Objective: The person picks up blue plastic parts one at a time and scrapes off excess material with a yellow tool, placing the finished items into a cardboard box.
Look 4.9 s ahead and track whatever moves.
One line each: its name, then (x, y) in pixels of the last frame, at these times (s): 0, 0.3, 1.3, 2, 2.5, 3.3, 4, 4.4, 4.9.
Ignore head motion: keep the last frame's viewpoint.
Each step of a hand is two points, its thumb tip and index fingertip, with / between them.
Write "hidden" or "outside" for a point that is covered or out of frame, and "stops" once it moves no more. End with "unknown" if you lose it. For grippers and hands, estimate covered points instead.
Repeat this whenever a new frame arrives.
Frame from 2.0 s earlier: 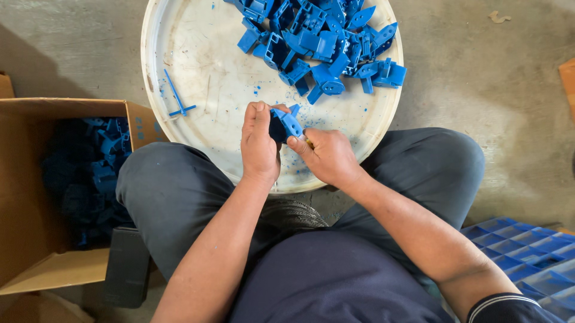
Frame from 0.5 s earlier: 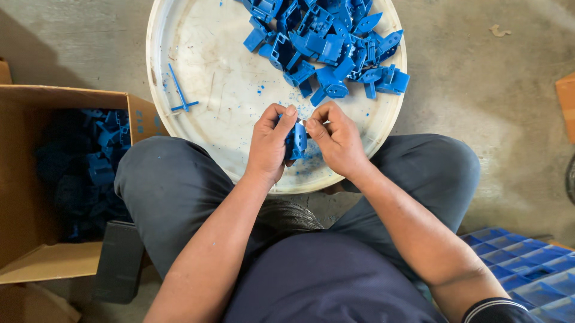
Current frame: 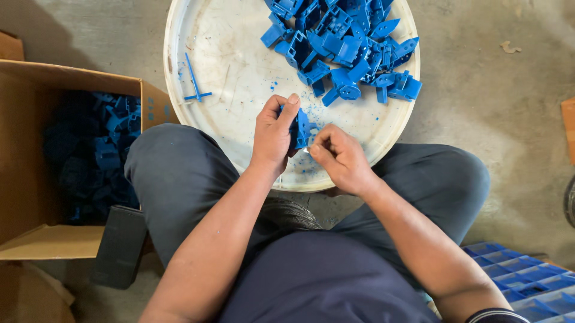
blue plastic part: (300, 131) (301, 132) (301, 132) (300, 131) (306, 129) (307, 133) (305, 124) (314, 145) (318, 166)
yellow scraping tool: (314, 149) (320, 138) (315, 141) (320, 143) (327, 137) (323, 146) (330, 142) (343, 141) (336, 155)
left hand: (295, 98)/(293, 114) (294, 96)/(291, 113) (300, 102)/(295, 117) (298, 99)/(294, 113) (292, 104)/(297, 113) (296, 106)/(299, 118) (297, 108)/(294, 106) (300, 127)/(294, 124) (311, 135)/(312, 139)
right hand: (314, 146)/(318, 145) (299, 154)/(315, 136) (292, 155)/(316, 142) (296, 158)/(318, 150) (303, 154)/(323, 140) (301, 154)/(325, 152) (307, 148)/(320, 147) (328, 149)/(329, 150) (315, 192)/(329, 151)

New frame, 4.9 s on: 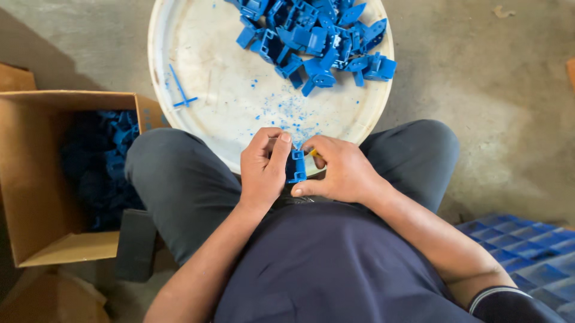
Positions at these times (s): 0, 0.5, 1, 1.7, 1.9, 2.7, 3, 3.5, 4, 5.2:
blue plastic part: (296, 165) (297, 165) (296, 164) (293, 161) (293, 155) (293, 162) (294, 161) (293, 161) (294, 161) (290, 151)
yellow scraping tool: (314, 153) (313, 155) (312, 163) (312, 174) (316, 162) (316, 153) (315, 154) (315, 152) (315, 153) (318, 146)
left hand: (286, 135)/(288, 139) (289, 136)/(287, 139) (287, 135)/(283, 141) (284, 133)/(279, 140) (280, 130)/(278, 136) (275, 135)/(286, 148) (276, 135)/(286, 149) (275, 133)/(287, 146) (276, 133)/(288, 147) (267, 131)/(279, 144)
right hand: (296, 192)/(308, 148) (294, 195)/(313, 157) (291, 190)/(318, 166) (290, 182)/(317, 175) (297, 170)/(315, 166) (291, 179)/(315, 153) (290, 177)/(315, 153) (289, 176)/(315, 154) (289, 173)/(316, 152) (294, 166)/(315, 149)

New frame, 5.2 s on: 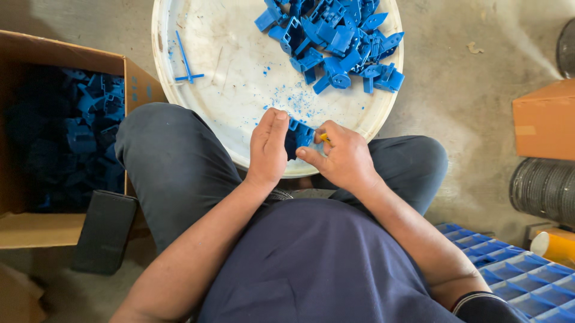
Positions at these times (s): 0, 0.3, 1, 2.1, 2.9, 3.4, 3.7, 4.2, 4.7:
yellow scraping tool: (323, 137) (318, 137) (318, 140) (317, 149) (318, 140) (315, 142) stops
left hand: (280, 114)/(287, 130) (285, 114)/(289, 130) (288, 115)/(287, 128) (301, 131)/(296, 129) (294, 120)/(294, 134) stops
right hand: (299, 153)/(320, 140) (293, 152)/(318, 137) (295, 152)/(314, 143) (298, 152)/(320, 156) (290, 165)/(316, 142) (289, 166)/(316, 142) (287, 176)/(314, 141) stops

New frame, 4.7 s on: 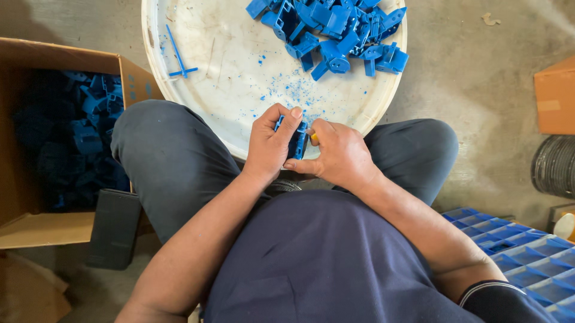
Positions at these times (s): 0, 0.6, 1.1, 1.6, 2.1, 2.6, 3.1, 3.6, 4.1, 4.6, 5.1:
blue plastic part: (297, 139) (297, 136) (295, 134) (294, 132) (292, 135) (293, 134) (293, 133) (293, 132) (290, 128) (293, 126) (294, 124)
left hand: (297, 112)/(296, 128) (296, 109)/(294, 126) (292, 107)/(291, 124) (291, 105)/(289, 123) (289, 103)/(289, 123) (289, 102)/(288, 121) (289, 100)/(288, 120) (287, 99)/(286, 119) (269, 105)/(276, 112) (270, 108)/(278, 116) (272, 106)/(280, 115)
right hand: (288, 169)/(316, 137) (288, 165)/(314, 137) (287, 161)/(311, 139) (286, 159)/(311, 139) (284, 168)/(309, 132) (284, 164)/(309, 136) (284, 163)/(309, 137) (282, 162)/(312, 147) (294, 154)/(319, 146) (295, 145)/(316, 143) (297, 144)/(317, 151)

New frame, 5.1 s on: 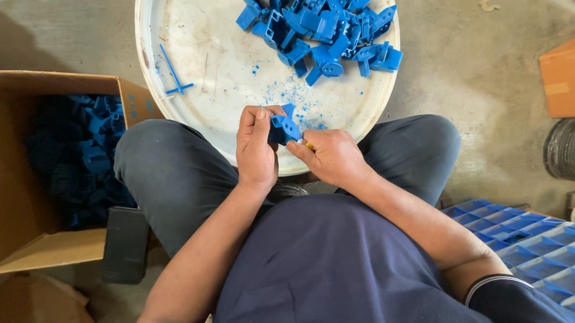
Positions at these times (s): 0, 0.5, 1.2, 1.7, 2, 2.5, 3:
blue plastic part: (284, 127) (279, 136) (274, 137) (274, 130) (275, 131) stops
yellow scraping tool: (309, 145) (306, 121) (297, 147) (297, 135) (293, 135) (294, 142) (295, 150)
left hand: (260, 111)/(269, 119) (260, 106)/(269, 119) (259, 104)/(262, 120) (253, 99)/(258, 116) (259, 99)/(261, 118) (274, 102)/(271, 120) (272, 101)/(270, 118)
right hand: (290, 146)/(311, 151) (303, 119)/(313, 117) (291, 145)/(302, 144) (276, 156)/(289, 133) (273, 158)/(290, 135) (273, 162)/(296, 142) (272, 163)/(300, 148)

